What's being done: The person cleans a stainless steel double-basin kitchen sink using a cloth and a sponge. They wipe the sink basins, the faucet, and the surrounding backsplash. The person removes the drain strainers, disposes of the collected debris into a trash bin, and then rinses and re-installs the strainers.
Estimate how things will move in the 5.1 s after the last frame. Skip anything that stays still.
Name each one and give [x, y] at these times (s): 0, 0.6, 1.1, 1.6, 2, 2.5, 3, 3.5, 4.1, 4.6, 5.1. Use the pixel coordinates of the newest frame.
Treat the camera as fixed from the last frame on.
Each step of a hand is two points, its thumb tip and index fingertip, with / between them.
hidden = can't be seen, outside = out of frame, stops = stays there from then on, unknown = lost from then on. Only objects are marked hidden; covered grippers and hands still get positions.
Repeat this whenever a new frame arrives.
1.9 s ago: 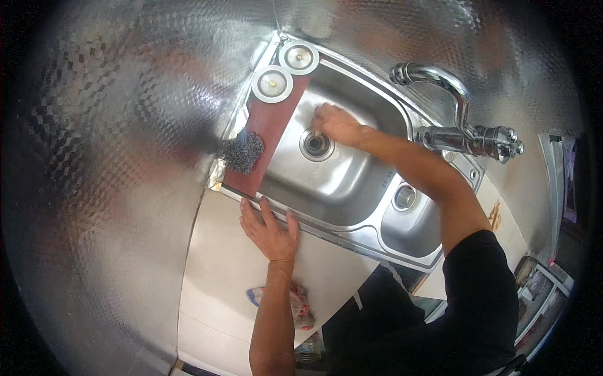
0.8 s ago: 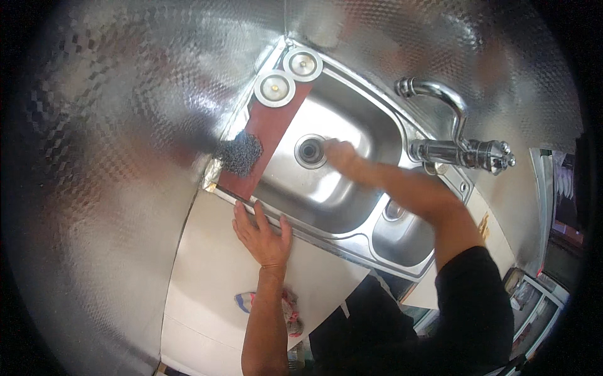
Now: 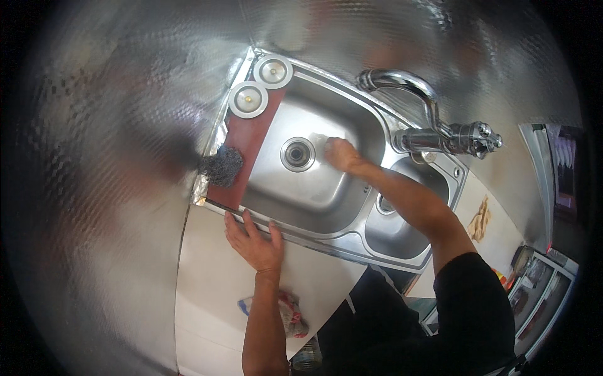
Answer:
beige wiping cloth: [330, 146] [302, 153] [300, 169] [267, 170] [287, 179] [296, 178] [300, 168] [266, 159] [309, 153] [318, 148] [294, 183]
right hand: [322, 153]/[325, 147] [297, 152]/[297, 155] [294, 166]/[298, 167] [273, 166]/[280, 153] [280, 174]/[280, 172] [288, 179]/[292, 175] [298, 176]/[301, 175] [275, 149]/[277, 144] [302, 165]/[304, 163] [305, 163]/[305, 153] [296, 173]/[293, 163]

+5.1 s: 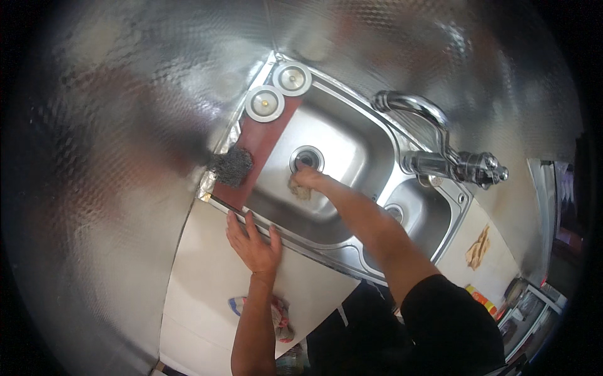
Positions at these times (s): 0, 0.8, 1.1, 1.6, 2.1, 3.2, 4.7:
beige wiping cloth: [300, 189] [318, 176] [325, 189] [341, 216] [347, 212] [349, 222] [301, 167]
chrome faucet spout: [421, 105] [421, 105] [421, 105] [421, 105] [390, 90] [375, 130] [372, 126]
chrome faucet lever: [496, 173] [496, 173] [496, 173] [511, 184] [512, 170] stops
left hand: [271, 226]/[249, 211] [270, 224]/[246, 209] [399, 203]/[405, 169] [505, 168]/[509, 148] [476, 122]/[452, 108] [444, 141]/[432, 148] [288, 223]/[285, 220]
right hand: [303, 179]/[301, 169] [317, 182]/[317, 180] [335, 193]/[333, 190] [339, 203]/[340, 203] [345, 204]/[344, 202] [343, 205]/[344, 202] [300, 176]/[301, 160]

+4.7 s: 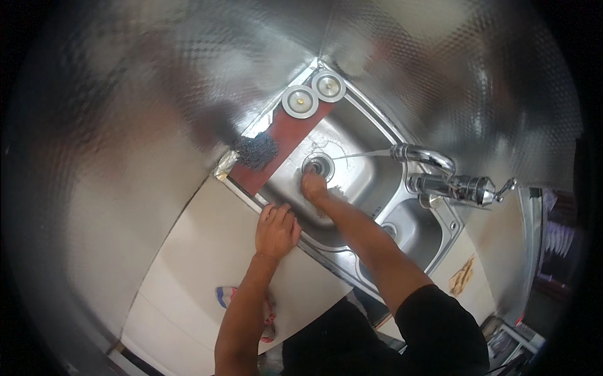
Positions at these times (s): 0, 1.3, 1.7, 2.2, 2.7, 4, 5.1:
beige wiping cloth: [310, 173] [346, 183] [343, 186] [337, 190] [342, 191] [349, 199] [332, 196]
steel drain strainer basket: hidden hidden hidden hidden hidden [325, 190] [326, 168]
left hand: [295, 219]/[293, 215] [312, 215]/[311, 194] [479, 182]/[501, 156] [293, 205]/[288, 177] [372, 266]/[373, 249] [332, 210]/[324, 179] [325, 152]/[330, 165]
right hand: [308, 181]/[311, 166] [339, 193]/[340, 190] [305, 206]/[304, 201] [337, 195]/[334, 193] [339, 195]/[343, 190] [347, 204]/[346, 198] [327, 185]/[329, 186]

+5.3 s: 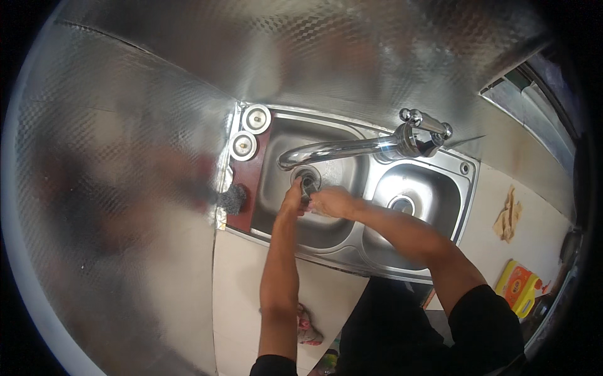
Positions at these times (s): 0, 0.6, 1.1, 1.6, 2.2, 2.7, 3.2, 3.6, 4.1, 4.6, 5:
beige wiping cloth: hidden hidden hidden hidden [349, 219] [420, 240] [370, 199] [335, 214] [314, 180] [326, 189] [325, 228]
chrome faucet lever: [426, 122] [426, 122] [426, 122] [426, 122] [396, 125] [401, 124] stops
steel drain strainer basket: [307, 188] [293, 194] [307, 179] stops
left hand: [297, 174]/[309, 188] [288, 190]/[283, 186] [298, 183]/[292, 178] [287, 184]/[284, 175] [321, 144]/[365, 101] [291, 302]/[261, 296] [306, 315]/[275, 311] [274, 247]/[249, 247] [278, 245]/[253, 246] [277, 244]/[252, 244] [273, 241]/[250, 242]
right hand: [311, 201]/[317, 201] [321, 213]/[312, 200] [324, 217]/[321, 214] [334, 224]/[335, 218] [348, 212]/[348, 208] [416, 221]/[416, 226] [356, 196]/[363, 194] [333, 223]/[332, 212] [308, 185]/[312, 182] [322, 193]/[324, 185] [324, 215]/[318, 206]

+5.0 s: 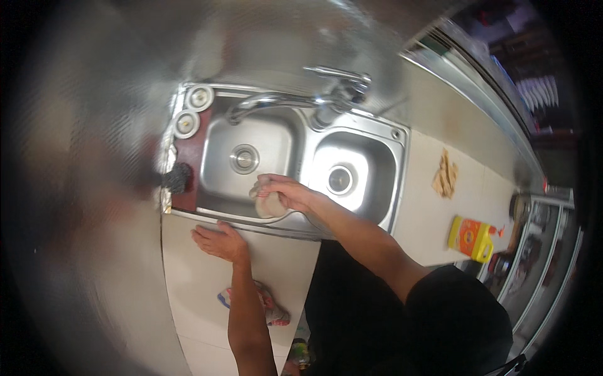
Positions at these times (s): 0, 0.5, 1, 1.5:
beige wiping cloth: [269, 200] [348, 203] [350, 159] [358, 167]
left hand: [219, 221]/[196, 227] [221, 221]/[198, 221] [338, 187]/[338, 170] [342, 193]/[332, 172]
right hand: [266, 186]/[259, 181] [338, 190]/[333, 187] [347, 169]/[349, 155] [343, 173]/[339, 157]

